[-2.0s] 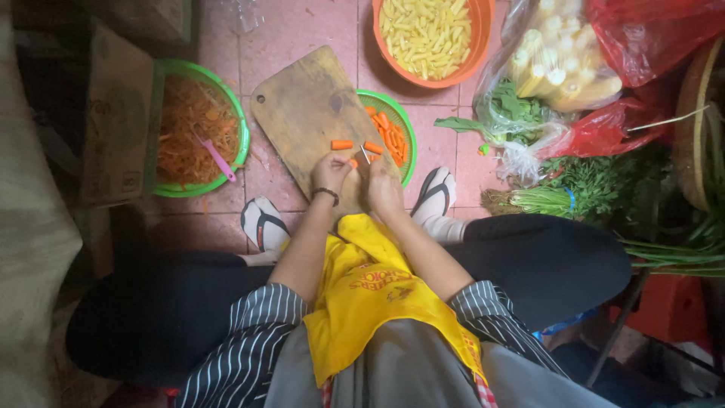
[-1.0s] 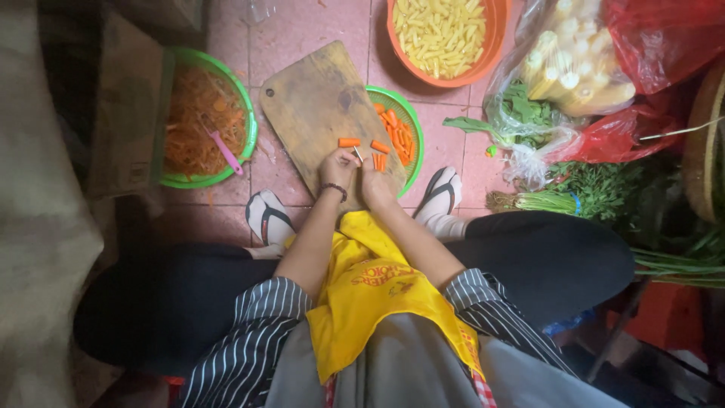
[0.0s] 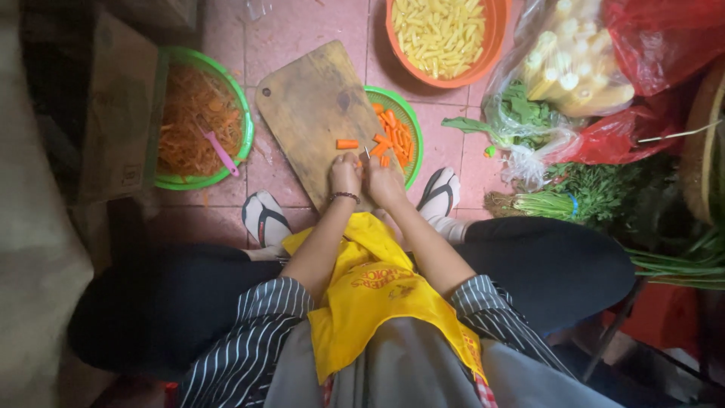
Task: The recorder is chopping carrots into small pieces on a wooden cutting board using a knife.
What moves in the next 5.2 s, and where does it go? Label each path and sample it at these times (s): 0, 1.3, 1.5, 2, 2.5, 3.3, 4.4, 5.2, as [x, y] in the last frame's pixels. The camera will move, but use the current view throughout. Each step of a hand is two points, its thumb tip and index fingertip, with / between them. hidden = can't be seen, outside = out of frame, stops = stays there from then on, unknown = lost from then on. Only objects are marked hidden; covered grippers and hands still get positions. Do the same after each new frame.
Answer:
small kitchen knife: [367, 153] [369, 153] [367, 151] [370, 149] [366, 148] [396, 149] [378, 156] [366, 153]
left hand: [358, 167]/[355, 163] [359, 161]/[358, 158] [360, 160]/[359, 160] [347, 152]/[349, 159] [354, 157]/[355, 154] [369, 150]/[365, 138] [361, 167]/[359, 160] [361, 167]/[361, 164]
right hand: [367, 173]/[374, 166] [369, 163]/[378, 158] [369, 167]/[375, 160] [369, 161]/[377, 157] [369, 163]/[374, 159] [396, 159]/[405, 158] [375, 165]/[384, 164] [372, 173]/[375, 162]

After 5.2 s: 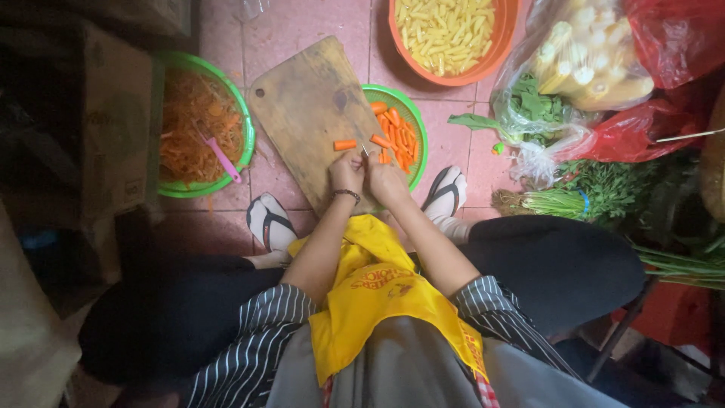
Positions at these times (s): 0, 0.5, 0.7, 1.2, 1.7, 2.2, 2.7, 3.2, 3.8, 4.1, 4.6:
small kitchen knife: [365, 151] [370, 156] [368, 152] [357, 157] [360, 156] [361, 155] [389, 141] [362, 154] [369, 142] [368, 143] [370, 149]
left hand: [361, 164]/[362, 161] [347, 161]/[346, 157] [354, 164]/[349, 161] [349, 159]/[350, 160] [349, 161]/[349, 162] [347, 159]/[347, 158] [360, 154]/[356, 145] [339, 137]/[336, 127] [355, 156]/[354, 153] [359, 153]/[357, 151] [353, 151]/[356, 160]
right hand: [371, 170]/[375, 159] [369, 165]/[380, 159] [367, 164]/[378, 155] [363, 169]/[368, 164] [364, 172]/[369, 165] [361, 166]/[364, 158] [388, 151]/[397, 146] [363, 166]/[370, 156] [368, 158]/[377, 154] stops

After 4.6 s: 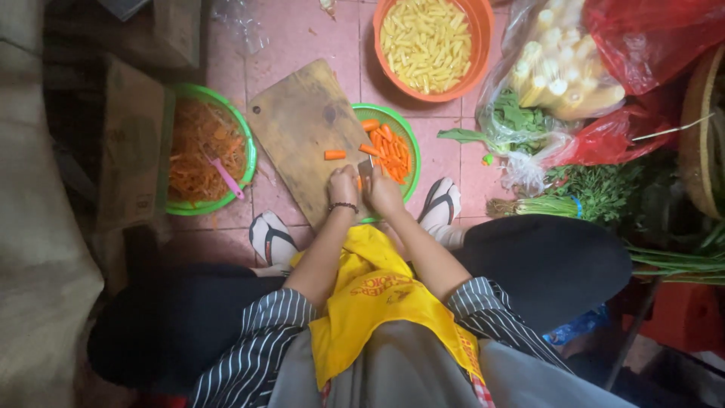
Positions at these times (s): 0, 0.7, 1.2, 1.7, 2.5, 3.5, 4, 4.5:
small kitchen knife: [366, 167] [367, 169] [389, 159] [375, 172] [376, 171] [368, 171] stops
thick carrot chunk: [334, 155] [334, 155] [333, 159] [354, 172] [368, 181] hidden hidden [362, 177]
left hand: [350, 169]/[353, 178] [353, 173]/[352, 175] [351, 169]/[342, 156] [363, 172]/[356, 167] [371, 179]/[366, 177] [366, 180]/[364, 178] [366, 178]/[365, 184] [356, 170]/[361, 174]
right hand: [366, 176]/[375, 174] [368, 181]/[377, 175] [391, 173]/[396, 170] [381, 183]/[383, 174] [375, 189]/[382, 181] [379, 188]/[381, 182] [376, 185]/[385, 176] [373, 183]/[380, 176]

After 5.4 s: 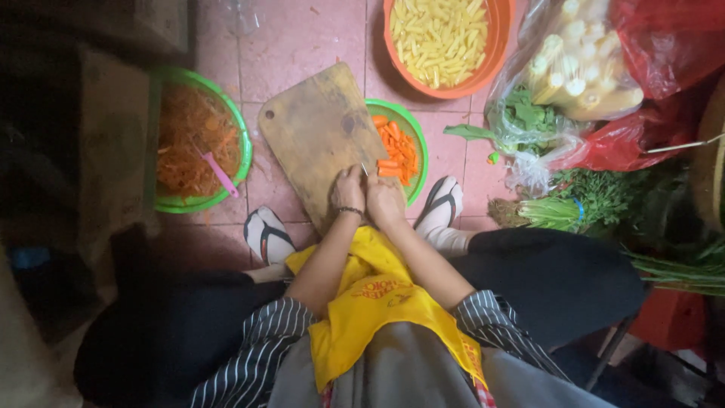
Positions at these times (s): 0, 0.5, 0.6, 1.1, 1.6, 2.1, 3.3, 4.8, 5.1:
split carrot piece: hidden hidden hidden hidden hidden hidden [350, 175] [364, 174] [363, 178]
left hand: [357, 167]/[357, 174] [367, 187]/[364, 173] [365, 188]/[364, 174] [357, 171]/[358, 164] [357, 170]/[358, 164] [357, 165]/[352, 164] [345, 174]/[348, 165] [362, 174]/[360, 173] [356, 174]/[357, 170]

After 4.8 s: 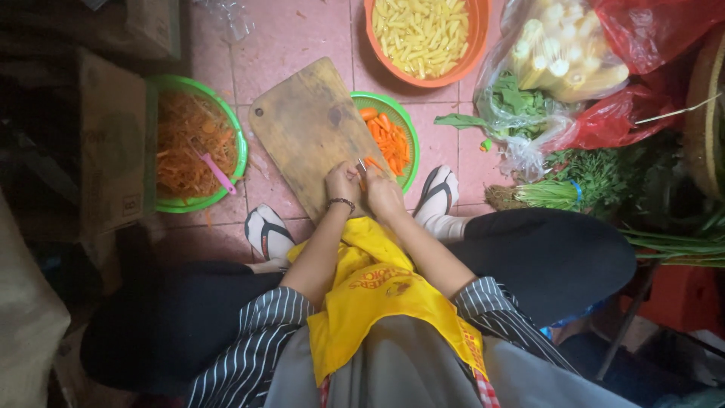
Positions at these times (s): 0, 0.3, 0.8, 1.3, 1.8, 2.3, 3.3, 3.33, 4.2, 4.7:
small kitchen knife: [361, 167] [364, 166] [362, 166] [360, 161] [356, 163] [353, 163] [345, 161] [344, 160] [338, 158] [353, 173]
wooden cutting board: [317, 139] [317, 139] [317, 139] [317, 139] [317, 139] [317, 139] [317, 139] [317, 139] [317, 139] [313, 173]
split carrot piece: [359, 175] [359, 180] [352, 181] [355, 167] [350, 167] [345, 167] [334, 167] [334, 166] [336, 171] [341, 184]
left hand: [357, 175]/[355, 174] [351, 176]/[352, 172] [343, 172]/[344, 172] [350, 168]/[343, 160] [341, 158]/[345, 164] [346, 162]/[342, 161] [325, 165]/[327, 160] [325, 166]/[327, 160] [327, 168]/[330, 165] [298, 187]/[261, 184]
right hand: [370, 184]/[371, 176] [369, 178]/[375, 174] [366, 179]/[370, 176] [362, 177]/[367, 175] [362, 176]/[367, 175] [359, 173]/[361, 170] [351, 171]/[356, 170] [349, 170]/[354, 170] [341, 168]/[347, 169] [352, 185]/[361, 170]

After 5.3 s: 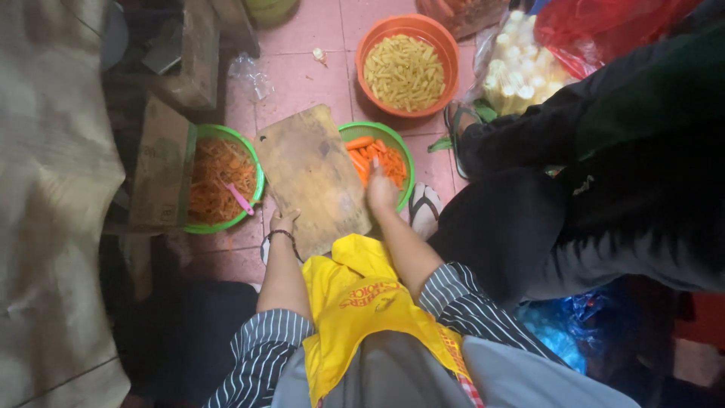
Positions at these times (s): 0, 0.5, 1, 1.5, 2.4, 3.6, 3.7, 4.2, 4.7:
wooden cutting board: [313, 181] [314, 170] [316, 157] [314, 156] [313, 152] [313, 177] [314, 176] [309, 158] [318, 150]
left hand: [300, 209]/[288, 201] [305, 203]/[293, 193] [304, 188]/[302, 182] [295, 176]/[280, 168] [295, 183]/[282, 175] [292, 200]/[270, 182] [292, 198]/[272, 179] [288, 182]/[267, 168] [297, 174]/[274, 163]
right hand: [370, 172]/[376, 174] [351, 132]/[363, 116] [574, 373]/[586, 391] [528, 344]/[546, 356] [361, 137]/[362, 141] [364, 144]/[372, 143] [367, 143]/[372, 142] [347, 143]/[350, 135] [365, 152]/[380, 139]

